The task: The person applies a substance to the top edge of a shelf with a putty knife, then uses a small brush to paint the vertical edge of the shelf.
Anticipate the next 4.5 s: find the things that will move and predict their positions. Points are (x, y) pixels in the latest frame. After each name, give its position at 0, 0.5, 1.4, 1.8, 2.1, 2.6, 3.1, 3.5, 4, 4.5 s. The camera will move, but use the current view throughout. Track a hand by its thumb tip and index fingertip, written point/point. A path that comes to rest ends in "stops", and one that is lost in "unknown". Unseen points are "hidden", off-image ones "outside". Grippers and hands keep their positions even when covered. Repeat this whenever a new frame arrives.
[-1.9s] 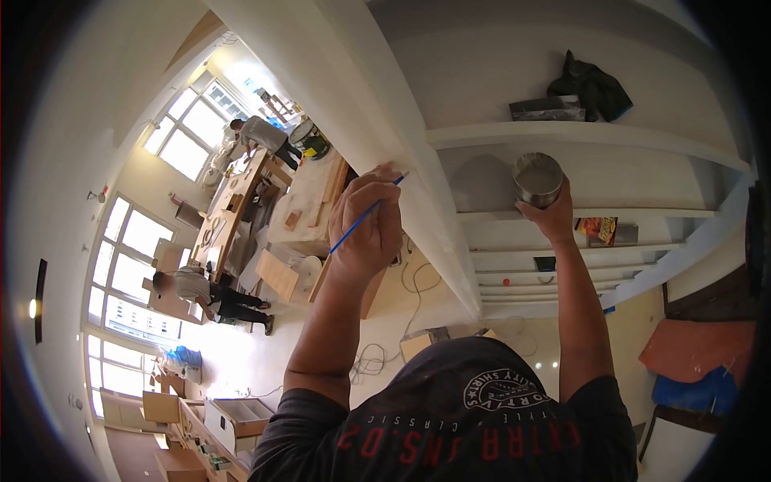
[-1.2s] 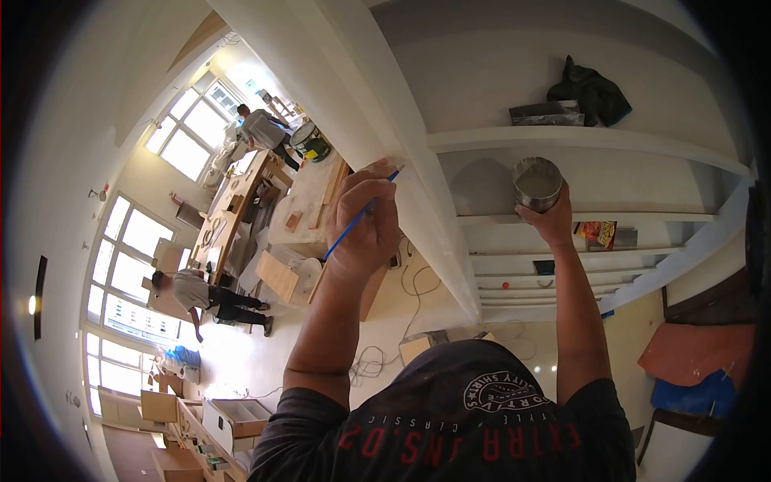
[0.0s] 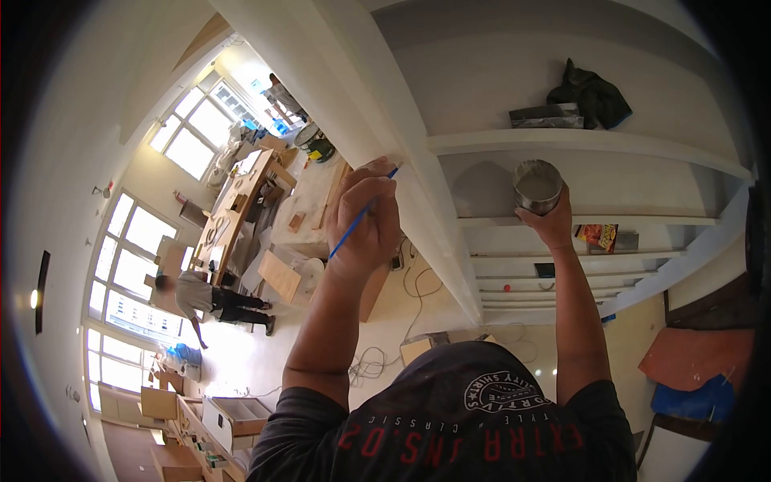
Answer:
small blue-handled paintbrush: (364, 211) (364, 216) (361, 211) (359, 209) (358, 206) (355, 207) (354, 205) (352, 203) (354, 199) (351, 190)
left hand: (384, 183)/(382, 179) (390, 189)/(384, 186) (389, 184)/(381, 180) (386, 179)/(378, 174) (385, 175)/(378, 171) (383, 173)/(377, 171) (381, 173)/(375, 168) (379, 171)/(375, 170) (375, 165)/(375, 160) (374, 153)/(371, 150)

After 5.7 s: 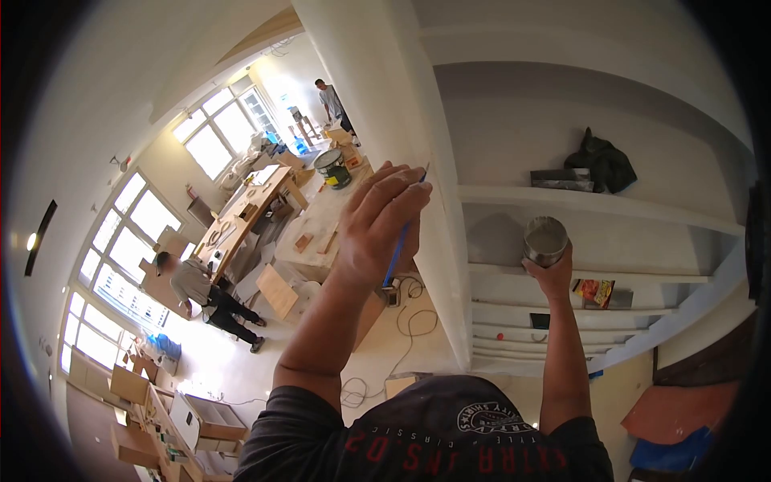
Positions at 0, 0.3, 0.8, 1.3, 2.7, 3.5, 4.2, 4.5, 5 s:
small blue-handled paintbrush: (404, 233) (409, 238) (415, 249) (420, 254) (440, 236) (523, 260) (513, 256) (417, 61) hidden
open metal paint can: (546, 241) (546, 241) (546, 241) (545, 242) (550, 244) (534, 283) (540, 263) (555, 238) (559, 239)
left hand: (411, 199)/(424, 186) (416, 210)/(429, 200) (420, 211)/(434, 206) (422, 229)/(436, 224) (461, 232)/(460, 225) (522, 276)/(518, 269) (513, 263)/(511, 258) (450, 30)/(453, 11) unknown
right hand: (526, 261)/(558, 231) (526, 261)/(558, 231) (526, 262)/(557, 231) (526, 262)/(559, 231) (526, 262)/(556, 231) (512, 308)/(557, 261) (518, 288)/(559, 250) (535, 258)/(569, 227) (537, 255)/(572, 227)

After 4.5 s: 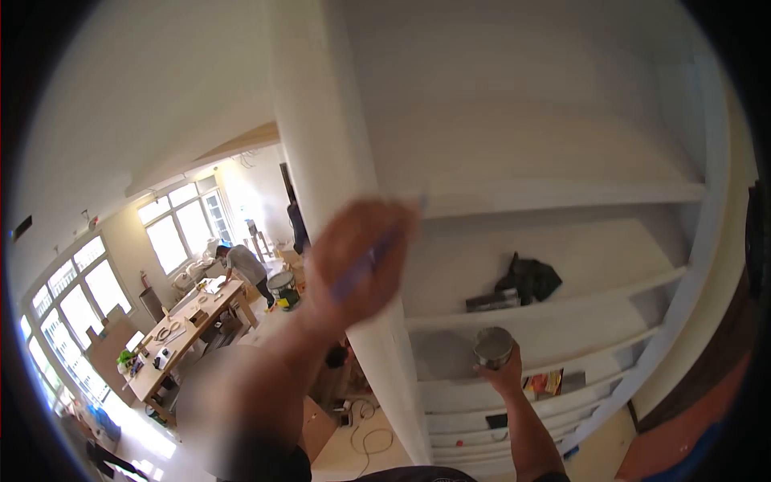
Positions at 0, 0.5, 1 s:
left hand: (399, 225)/(402, 216) outside outside

